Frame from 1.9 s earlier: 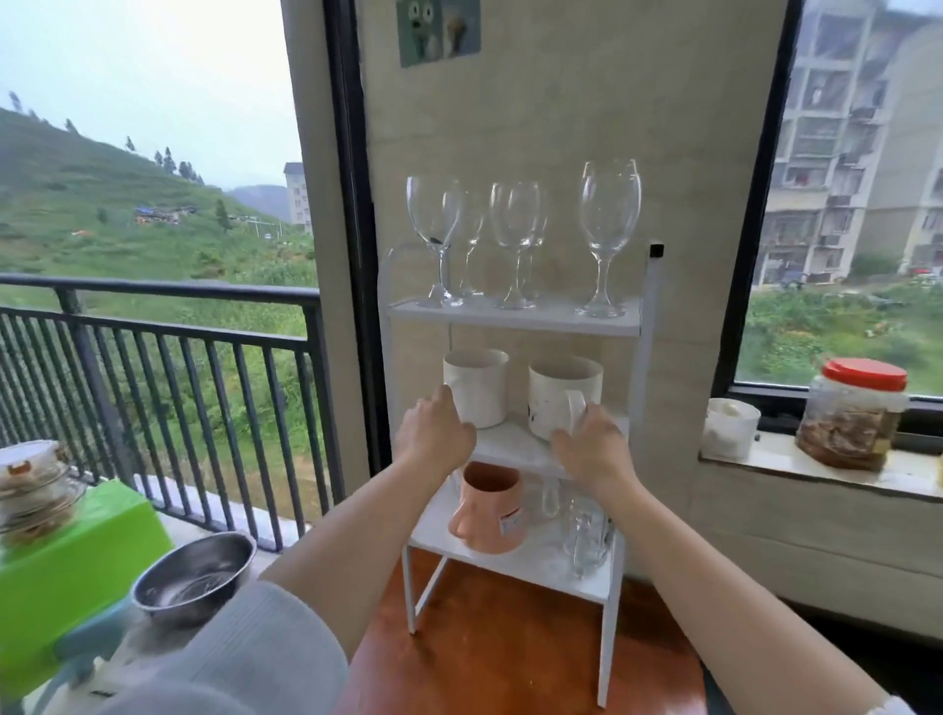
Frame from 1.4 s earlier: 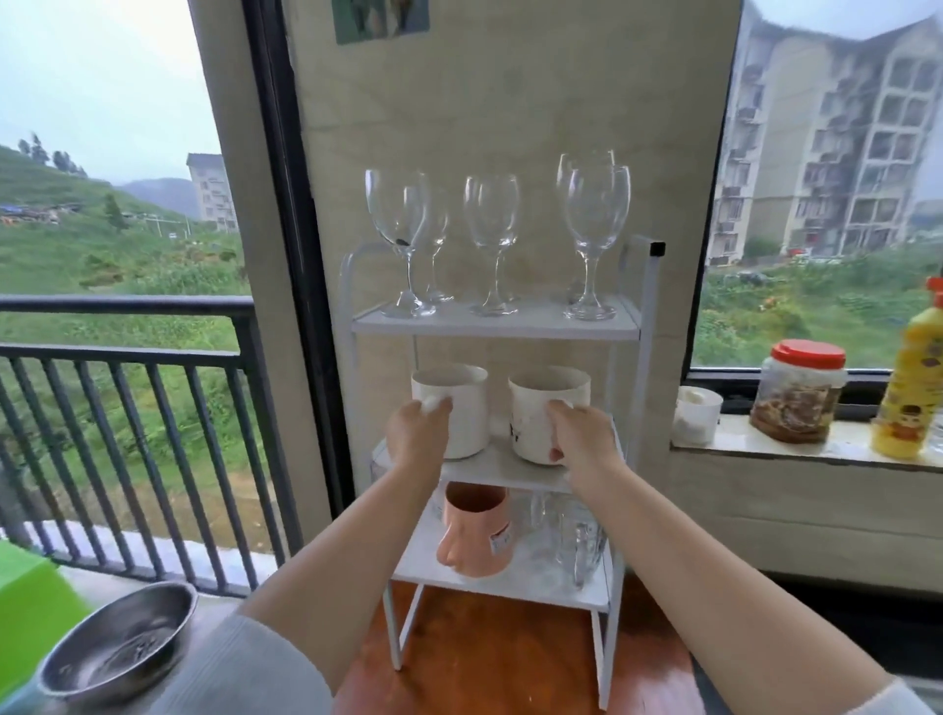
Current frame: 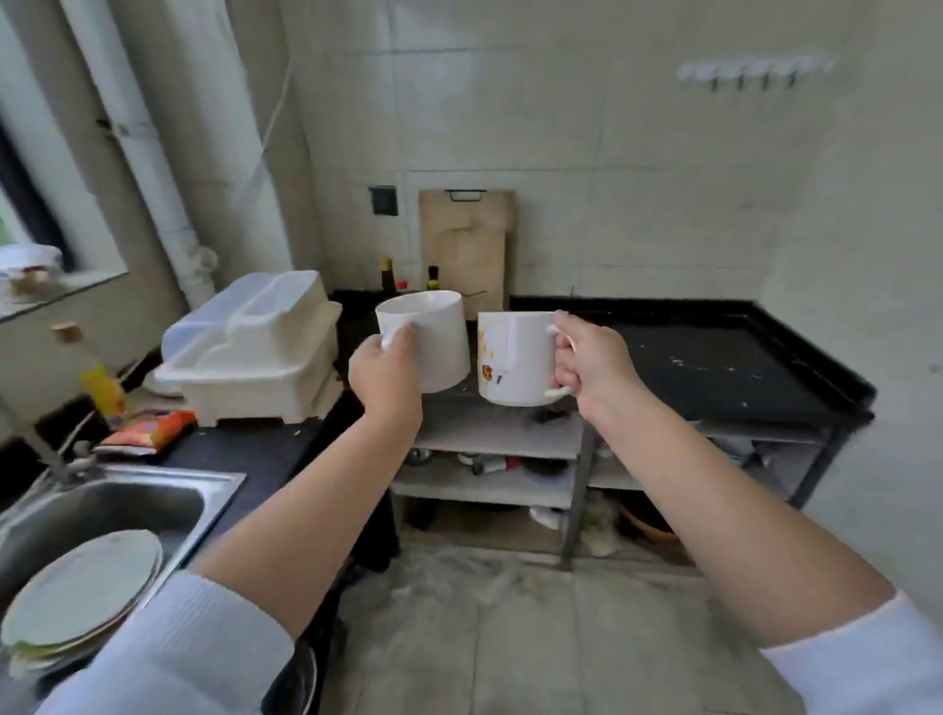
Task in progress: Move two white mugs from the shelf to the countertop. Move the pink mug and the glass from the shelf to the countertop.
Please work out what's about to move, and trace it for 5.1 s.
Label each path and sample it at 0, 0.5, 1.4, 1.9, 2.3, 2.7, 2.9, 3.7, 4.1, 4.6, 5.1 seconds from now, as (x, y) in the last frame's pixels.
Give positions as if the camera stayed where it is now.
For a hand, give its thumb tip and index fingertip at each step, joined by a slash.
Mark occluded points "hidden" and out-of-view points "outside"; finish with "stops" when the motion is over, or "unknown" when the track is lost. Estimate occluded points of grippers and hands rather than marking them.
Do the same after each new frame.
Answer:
plain white mug: (426, 341) (606, 268) (703, 304) (706, 304) stops
white mug with cartoon print: (519, 358) (687, 290) (774, 313) (761, 304) (756, 305) (755, 302) (754, 305) (748, 311) stops
left hand: (406, 324)/(411, 341) (597, 255)/(596, 264) (695, 296)/(694, 299) (709, 302)/(699, 312) (708, 310)/(709, 308) (708, 310)/(711, 313) (706, 311)/(701, 322) (591, 324)/(580, 325) (492, 402)/(471, 400) (249, 650)/(189, 677) unknown
right hand: (552, 318)/(564, 341) (705, 281)/(701, 287) (782, 305)/(780, 314) (756, 311)/(759, 318) (751, 314)/(752, 326) (753, 318)/(754, 318) (755, 318)/(752, 323) (632, 306)/(631, 312) (522, 349)/(513, 353) (307, 464)/(282, 466) outside

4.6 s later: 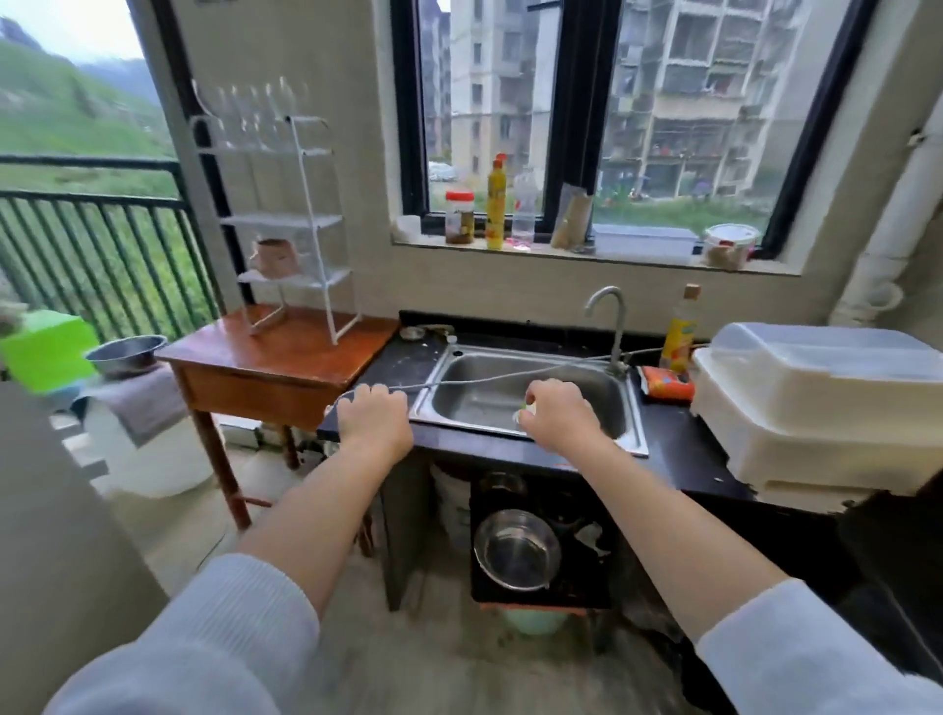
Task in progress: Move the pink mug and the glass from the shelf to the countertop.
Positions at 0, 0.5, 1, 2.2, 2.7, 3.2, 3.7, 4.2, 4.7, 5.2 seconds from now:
pink mug: (274, 258) (274, 258) (274, 258) (264, 255) (229, 271) (290, 314) (381, 417) outside hidden hidden
patterned glass mug: hidden hidden (268, 237) (298, 252) (269, 282) (305, 334) (364, 453) outside hidden hidden
left hand: (399, 414)/(395, 399) (257, 310)/(254, 306) (164, 279)/(169, 275) (261, 261)/(266, 265) (226, 288)/(218, 280) (297, 332)/(286, 319) (395, 426)/(388, 413) (766, 698)/(753, 663) unknown
right hand: (527, 408)/(531, 400) (353, 286)/(359, 284) (257, 265)/(267, 263) (297, 262)/(293, 261) (278, 302)/(272, 297) (321, 371)/(292, 361) (391, 514)/(342, 505) outside unknown

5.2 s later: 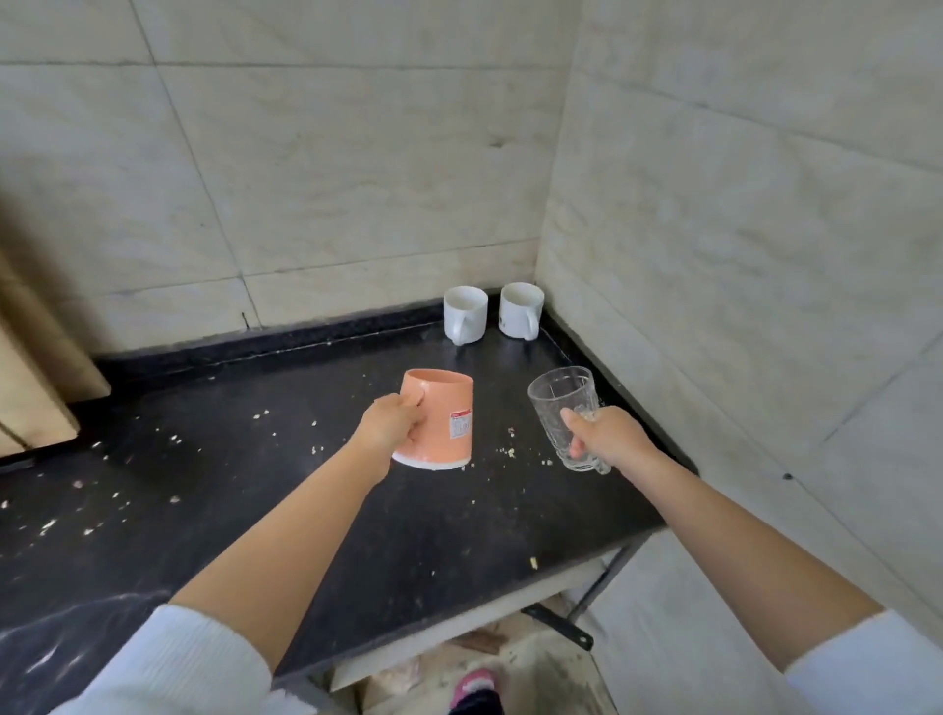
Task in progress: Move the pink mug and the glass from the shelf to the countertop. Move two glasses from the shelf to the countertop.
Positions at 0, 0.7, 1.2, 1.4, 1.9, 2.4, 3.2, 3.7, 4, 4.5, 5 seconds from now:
pink mug: (436, 419) (485, 353) (488, 348) (488, 356) (488, 348) stops
patterned glass mug: (569, 417) (544, 348) stops
left hand: (415, 406)/(427, 411) (477, 338)/(480, 348) (483, 348)/(481, 357) (483, 363)/(491, 374) (410, 381)/(411, 384) outside unknown
right hand: (564, 409)/(577, 455) (548, 357)/(560, 373) (554, 348)/(558, 365) (557, 351)/(561, 361) (471, 354)/(462, 343) (37, 693)/outside unknown

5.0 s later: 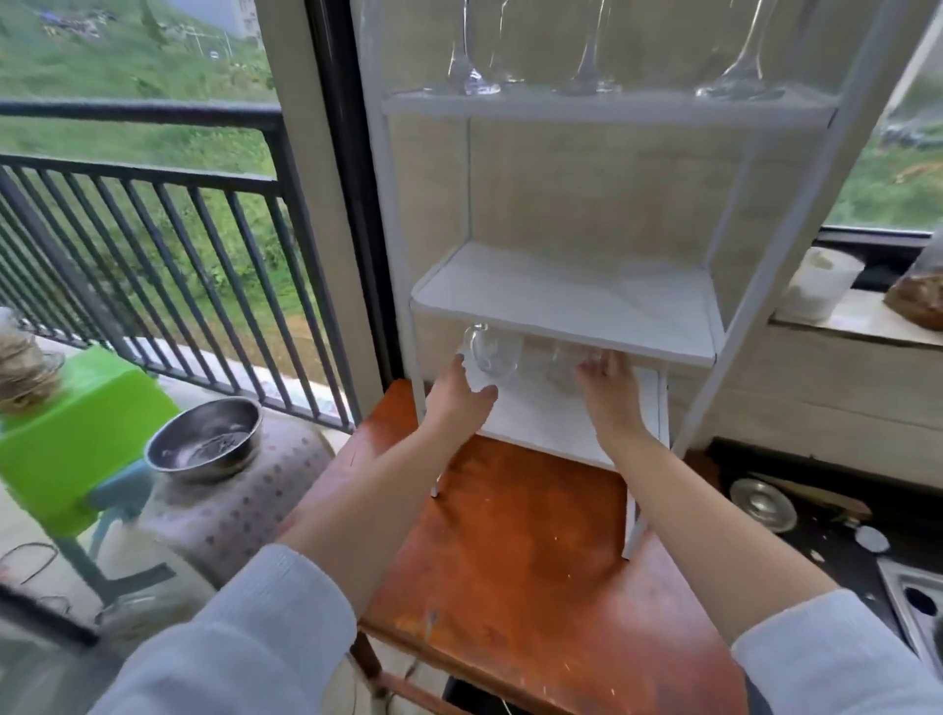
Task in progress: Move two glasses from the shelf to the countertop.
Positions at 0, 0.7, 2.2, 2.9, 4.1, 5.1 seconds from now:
ribbed glass mug: (494, 349) (478, 365) hidden hidden hidden hidden
tall smooth glass mug: (572, 366) (576, 388) hidden hidden hidden hidden
left hand: (493, 383)/(457, 352) (467, 394)/(455, 394) unknown
right hand: (579, 371)/(579, 357) (570, 398)/(567, 412) unknown

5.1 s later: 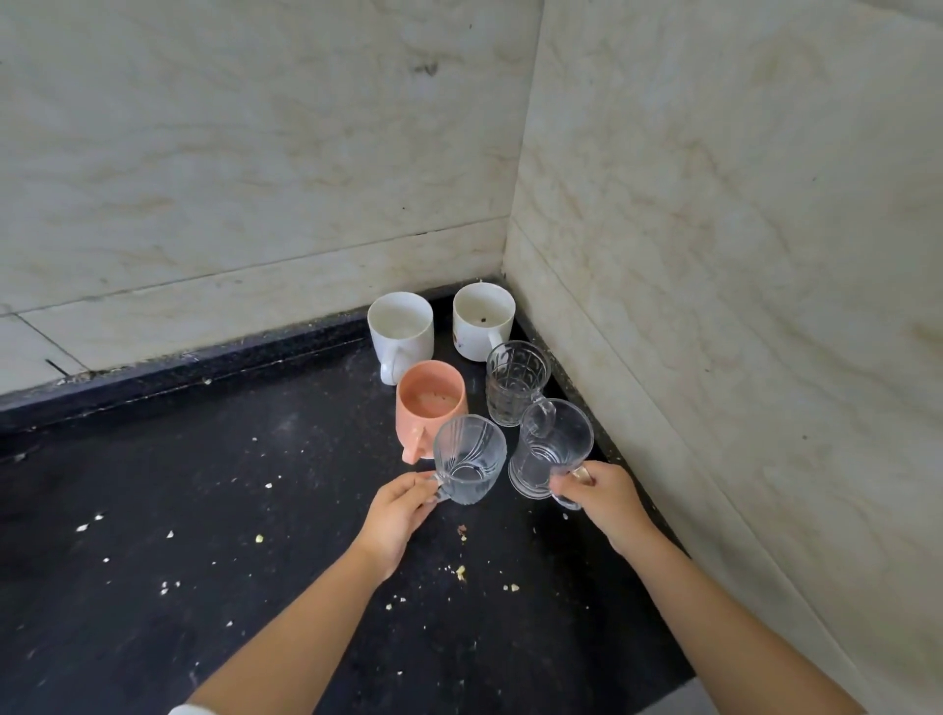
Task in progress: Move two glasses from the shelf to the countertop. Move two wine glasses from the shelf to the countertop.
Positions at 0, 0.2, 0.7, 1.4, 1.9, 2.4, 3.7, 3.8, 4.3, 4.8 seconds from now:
left hand: (435, 486)/(443, 498) (430, 486)/(433, 493) (291, 596)/(295, 579) unknown
right hand: (549, 483)/(563, 496) (555, 493)/(564, 485) (466, 530)/(447, 498) unknown

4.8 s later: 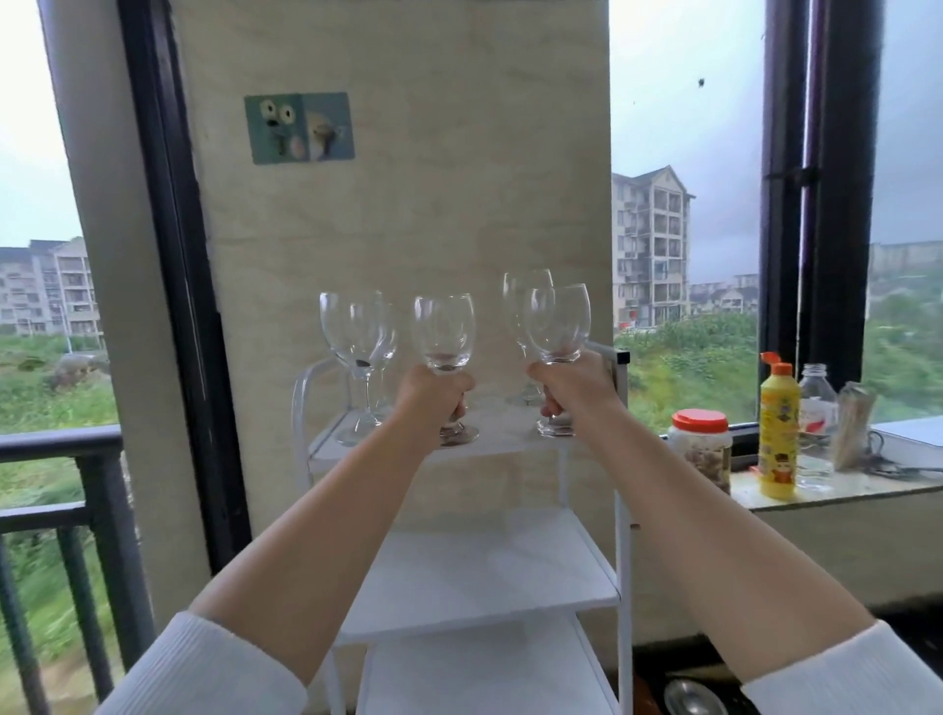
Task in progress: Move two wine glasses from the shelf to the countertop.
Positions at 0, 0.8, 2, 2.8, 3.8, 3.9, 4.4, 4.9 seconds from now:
clear wine glass: (446, 354) outside hidden hidden hidden hidden hidden hidden
clear wine glass: (557, 348) outside hidden hidden hidden hidden hidden hidden
left hand: (468, 387)/(462, 388) outside unknown
right hand: (527, 376)/(538, 376) outside unknown

